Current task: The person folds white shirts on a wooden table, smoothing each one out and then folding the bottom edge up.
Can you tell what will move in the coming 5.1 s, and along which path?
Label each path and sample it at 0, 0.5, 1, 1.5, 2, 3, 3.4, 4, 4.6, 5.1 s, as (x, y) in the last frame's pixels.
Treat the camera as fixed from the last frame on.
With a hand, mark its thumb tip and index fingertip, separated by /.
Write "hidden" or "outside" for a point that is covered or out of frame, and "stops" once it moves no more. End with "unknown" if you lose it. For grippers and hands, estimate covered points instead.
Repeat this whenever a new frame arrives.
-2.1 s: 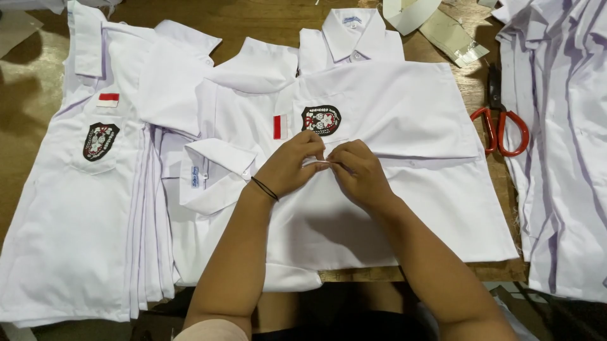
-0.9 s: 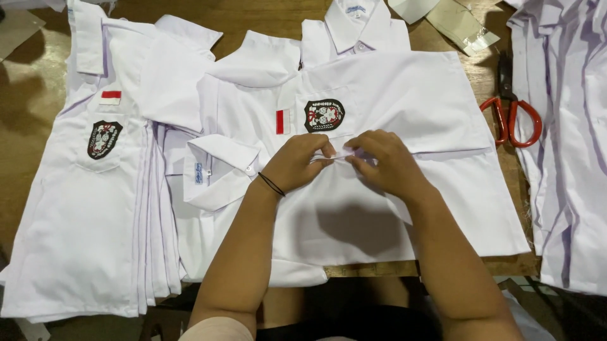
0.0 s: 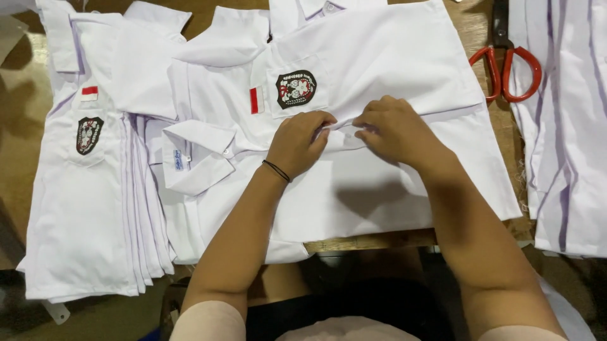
white short-sleeved shirt with crest and flag patch: (321, 136) (316, 137) (317, 135) (310, 138) stops
left hand: (330, 130)/(333, 119) (342, 122)/(343, 117) (347, 123)/(345, 117) (346, 121)/(343, 120) (346, 127)/(343, 122) (343, 125)/(345, 121) (343, 131)/(345, 121) (341, 128)/(341, 126) (340, 122)/(341, 120) (338, 123)/(340, 121)
right hand: (359, 134)/(360, 129) (347, 139)/(348, 135) (349, 138)/(351, 137) (351, 139)/(350, 131) (353, 140)/(350, 133) (350, 129)/(348, 124) (347, 128)/(351, 125) (348, 130)/(348, 118) (348, 123)/(355, 125) (347, 120)/(351, 123)

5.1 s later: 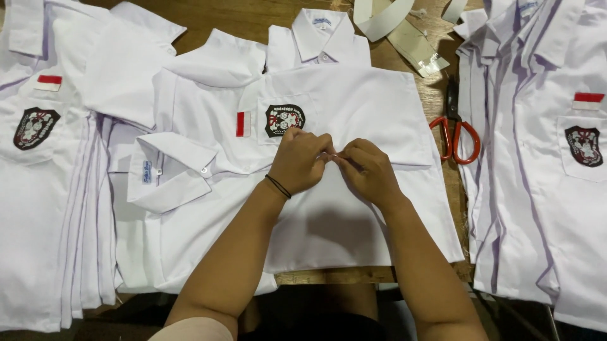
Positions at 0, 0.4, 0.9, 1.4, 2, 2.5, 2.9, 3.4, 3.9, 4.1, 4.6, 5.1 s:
left hand: (325, 158)/(328, 157) (330, 162)/(331, 156) (333, 172)/(333, 165) (350, 163)/(352, 152) (362, 152)/(361, 148) (366, 155)/(363, 149) (367, 155)/(362, 154) (364, 150)/(361, 152) (362, 159)/(357, 158) (363, 158)/(360, 156) (366, 157)/(365, 153) (364, 159)/(364, 157)
right hand: (337, 157)/(339, 160) (340, 160)/(342, 159) (364, 165)/(357, 156) (370, 163)/(372, 150) (377, 172)/(375, 166) (374, 173)/(373, 165) (367, 178)/(371, 170) (367, 178)/(374, 175) (368, 175)/(372, 168) (368, 173)/(372, 166) (366, 168)/(373, 148) (368, 168)/(371, 159)

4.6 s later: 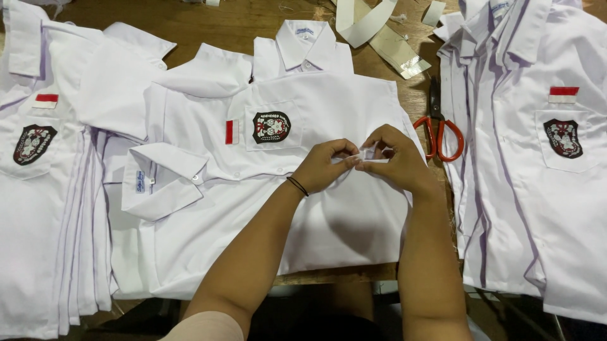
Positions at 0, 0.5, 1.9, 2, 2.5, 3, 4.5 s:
right hand: (360, 170)/(365, 150) (362, 170)/(365, 161) (365, 165)/(368, 162) (365, 165)/(367, 162) (364, 165)/(367, 163) (383, 156)/(379, 149) (392, 181)/(386, 166)

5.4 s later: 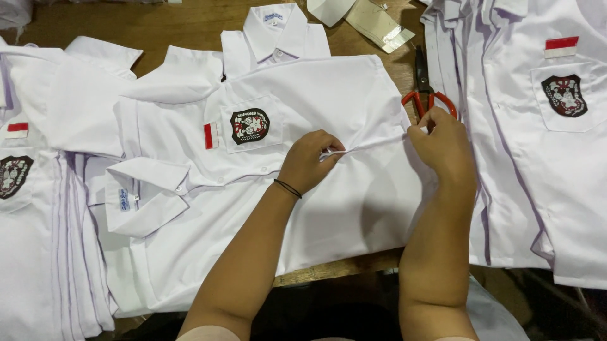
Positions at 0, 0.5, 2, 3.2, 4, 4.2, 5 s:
white short-sleeved shirt with crest and flag patch: (271, 171) (270, 172) (288, 173) (290, 170) stops
left hand: (339, 155)/(341, 150) (331, 168)/(337, 148) (185, 182)/(173, 201) (179, 184)/(171, 202) (176, 180)/(171, 200) stops
right hand: (415, 134)/(420, 134) (379, 124)/(395, 117) (415, 122)/(421, 127) (414, 89)/(418, 85) (407, 124)/(421, 128) (404, 122)/(419, 133) (422, 133)/(416, 126)

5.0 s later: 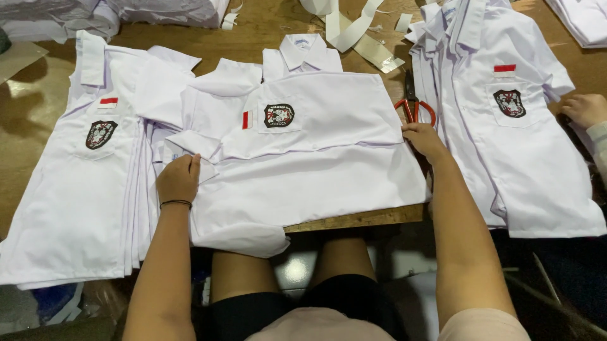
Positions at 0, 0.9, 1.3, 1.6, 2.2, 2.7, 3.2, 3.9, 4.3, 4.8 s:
white short-sleeved shirt with crest and flag patch: (293, 152) (295, 152) (295, 151) (293, 152) (283, 149) (278, 146) (287, 147) (294, 149) stops
left hand: (197, 154)/(191, 173) (201, 154)/(195, 173) (202, 153)/(195, 172) (202, 153)/(195, 172) (228, 155)/(224, 139) (219, 155)/(215, 140) (285, 137)/(277, 121) (288, 152)/(281, 136) (273, 155)/(256, 136) (299, 159)/(286, 139)
right hand: (402, 133)/(398, 128) (408, 131)/(411, 131) (398, 132)/(406, 139) (399, 132)/(408, 138) (342, 145)/(353, 129) (358, 138)/(370, 124) (305, 144)/(306, 119) (352, 144)/(359, 126) (371, 144)/(379, 129) (346, 149)/(357, 131)

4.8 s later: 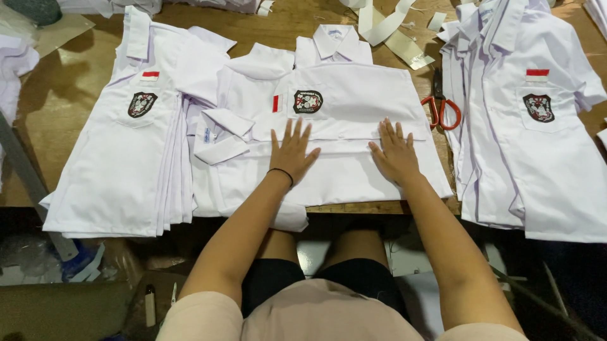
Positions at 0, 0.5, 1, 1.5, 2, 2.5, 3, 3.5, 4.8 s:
left hand: (321, 147)/(309, 127) (319, 152)/(311, 133) (323, 152)/(315, 133) (323, 153)/(316, 135) (347, 158)/(335, 138) (349, 158)/(337, 139) (349, 157)/(338, 138) (346, 157)/(335, 138) (274, 152)/(265, 135)
right hand: (369, 141)/(381, 125) (396, 144)/(409, 129) (338, 150)/(349, 131) (357, 152)/(365, 135) (372, 151)/(385, 135) (426, 137)/(431, 129) (424, 134)/(435, 133) (424, 129)/(431, 129) (396, 138)/(411, 125)

